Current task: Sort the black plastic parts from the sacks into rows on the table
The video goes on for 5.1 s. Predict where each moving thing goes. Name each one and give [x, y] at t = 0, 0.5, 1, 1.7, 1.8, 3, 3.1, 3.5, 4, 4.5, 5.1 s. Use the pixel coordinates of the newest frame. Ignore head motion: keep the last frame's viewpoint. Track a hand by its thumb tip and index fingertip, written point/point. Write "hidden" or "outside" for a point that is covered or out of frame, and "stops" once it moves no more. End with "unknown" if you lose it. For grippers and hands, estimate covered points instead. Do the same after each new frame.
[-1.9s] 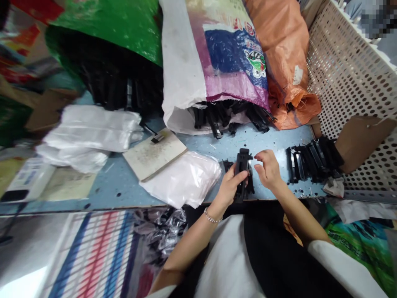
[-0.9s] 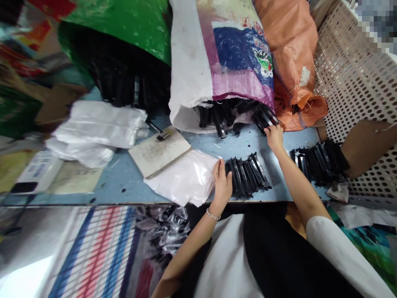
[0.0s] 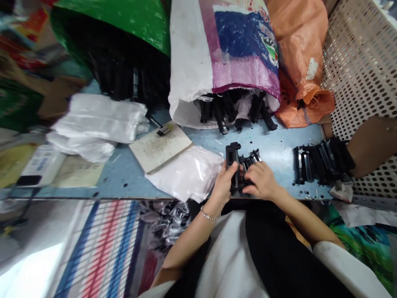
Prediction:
black plastic part: [233, 166] [223, 175] [233, 168] [233, 171] [235, 171] [237, 171] [223, 172] [229, 197] [226, 170] [212, 157] [202, 147]
black plastic part: [269, 120] [268, 119] [275, 128] [275, 128] [275, 128] [230, 169] [218, 171] [225, 193] [219, 172] [201, 161] [195, 149]
left hand: [239, 161]/[238, 163] [226, 170]/[217, 160] [233, 163]/[227, 153] [231, 166]/[229, 155] [232, 167]/[230, 155] [229, 167]/[226, 154] [226, 167]/[224, 156] [230, 178]/[238, 180] [204, 182]/[200, 173] [181, 173]/[185, 177] [175, 179]/[183, 178]
right hand: [241, 183]/[244, 180] [267, 126]/[270, 121] [273, 144]/[279, 134] [266, 164]/[267, 150] [271, 147]/[277, 137] [247, 179]/[248, 180] [259, 170]/[260, 165] [253, 181]/[248, 161] [227, 192]/[228, 179] [213, 176]/[212, 174] [195, 160]/[198, 159]

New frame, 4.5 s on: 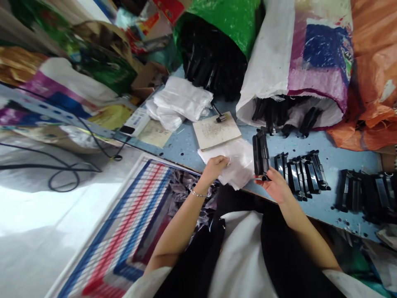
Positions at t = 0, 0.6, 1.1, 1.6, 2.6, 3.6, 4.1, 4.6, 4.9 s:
black plastic part: [264, 154] [258, 143] [247, 173] [249, 160] hidden hidden hidden hidden hidden
black plastic part: [258, 155] [252, 143] [242, 178] [243, 163] hidden hidden hidden hidden hidden
pair of black plastic parts: [282, 171] [282, 171] [282, 171] [282, 171] [278, 166] [251, 173] [242, 174] [239, 169] [204, 223]
clear plastic bag: [234, 163] [231, 164] [238, 160] [243, 163] hidden hidden hidden hidden hidden
clear plastic bag: hidden hidden hidden hidden [236, 161] [236, 162] [238, 159] [239, 166] [208, 224]
left hand: [230, 160]/[230, 165] [225, 163]/[230, 165] [223, 162]/[233, 151] [237, 191]/[248, 176] [232, 174]/[233, 174] [225, 160]/[227, 161] [223, 164]/[228, 149] [241, 199]/[254, 183] [209, 217]/[217, 214]
right hand: [266, 171]/[261, 170] [252, 152]/[250, 152] [259, 179]/[245, 186] [254, 173]/[247, 178] [286, 155]/[276, 152] [260, 180]/[250, 184] [252, 175]/[239, 182] [240, 197]/[238, 184] [275, 190]/[271, 178]

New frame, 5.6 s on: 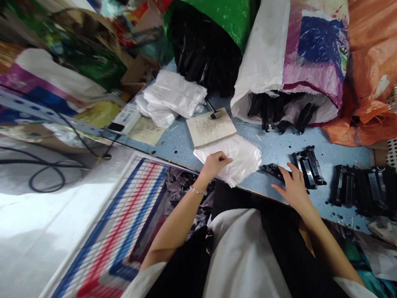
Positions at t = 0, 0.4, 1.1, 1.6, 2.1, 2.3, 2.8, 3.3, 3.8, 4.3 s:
pair of black plastic parts: [273, 172] [267, 176] [240, 163] [207, 202] hidden hidden hidden hidden hidden hidden
pair of black plastic parts: [304, 170] [304, 170] [304, 170] [298, 167] [292, 170] [265, 150] [252, 175] [248, 175] [216, 212] hidden
pair of black plastic parts: [315, 166] [315, 166] [315, 166] [315, 166] [315, 166] [315, 166] [315, 166] [315, 166] [315, 166] [297, 164]
clear plastic bag: [233, 158] [231, 159] [239, 160] [204, 208] hidden hidden hidden hidden hidden hidden
clear plastic bag: hidden hidden hidden [231, 159] [233, 158] [231, 160] [233, 159] [234, 156] [218, 200] hidden
left hand: [230, 160]/[226, 163] [228, 163]/[233, 159] [241, 194]/[254, 180] [210, 199]/[214, 197] [234, 160]/[231, 162] [231, 160]/[231, 159] [222, 159]/[231, 156] [229, 177]/[243, 163] [215, 216]/[224, 203] [241, 170]/[241, 169]
right hand: [278, 181]/[279, 167] [269, 181]/[263, 171] [244, 185]/[240, 176] [299, 169]/[302, 161] [291, 181]/[285, 175] [268, 159]/[255, 159] [259, 178]/[247, 182] [254, 170]/[241, 181] [264, 200]/[255, 189] [303, 172]/[289, 166]

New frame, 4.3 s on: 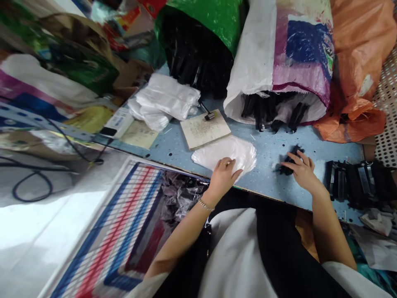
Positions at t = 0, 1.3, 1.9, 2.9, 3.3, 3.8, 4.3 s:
pair of black plastic parts: [290, 161] [220, 174] [199, 191] hidden hidden hidden hidden
clear plastic bag: [228, 155] [220, 167] [197, 196] hidden hidden hidden hidden
black plastic part: hidden hidden hidden [286, 166] [271, 160] [286, 179] [286, 179]
black plastic part: hidden hidden hidden [306, 115] [306, 115] [288, 134] [287, 157]
left hand: [235, 169]/[236, 169] [233, 198]/[240, 182] [202, 194]/[208, 191] [279, 161]/[278, 155] [271, 156]/[268, 151] [280, 145]/[278, 143] [287, 152]/[284, 156]
right hand: [297, 169]/[283, 163] [236, 204]/[229, 184] [249, 168]/[247, 164] [284, 158]/[284, 159] [282, 157]/[279, 161] [288, 147]/[286, 156] [291, 153]/[285, 157]

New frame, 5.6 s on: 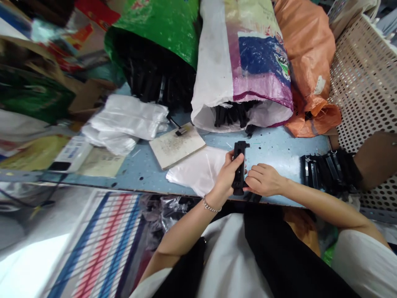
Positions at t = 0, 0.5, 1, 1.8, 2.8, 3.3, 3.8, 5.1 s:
black plastic part: [239, 167] [242, 171] [236, 163] [246, 175] [247, 178] hidden hidden hidden
black plastic part: hidden hidden hidden [256, 133] [235, 158] [242, 171] hidden hidden
black plastic part: hidden hidden hidden hidden hidden hidden [231, 152] [237, 177]
left hand: [241, 154]/[236, 153] [250, 156]/[245, 161] unknown
right hand: [241, 191]/[248, 188] [245, 191]/[250, 188] [243, 192]/[248, 187] [256, 144]/[258, 139] [250, 183]/[256, 188] [253, 138]/[256, 138] [238, 160]/[240, 156] [243, 121]/[245, 122]

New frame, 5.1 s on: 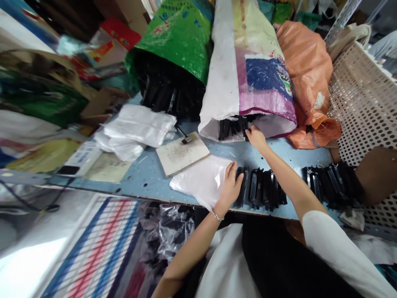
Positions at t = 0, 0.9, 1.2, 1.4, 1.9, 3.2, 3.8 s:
black plastic part: [245, 127] [236, 178] [231, 183] [242, 181] [230, 225] [225, 154] [222, 190]
row of black plastic parts: [268, 188] [268, 188] [265, 188] [266, 179] stops
left hand: [242, 172]/[238, 161] [237, 166]/[240, 166] [239, 173]/[235, 170] [243, 173]/[243, 174] [238, 201]/[239, 213] [209, 184]/[208, 184] [200, 186]/[205, 168]
right hand: [246, 131]/[248, 132] [240, 201]/[243, 197] [268, 191]/[275, 178] [273, 184]/[276, 170] [251, 217]/[241, 205] [228, 165]/[222, 169] [233, 189]/[222, 206]

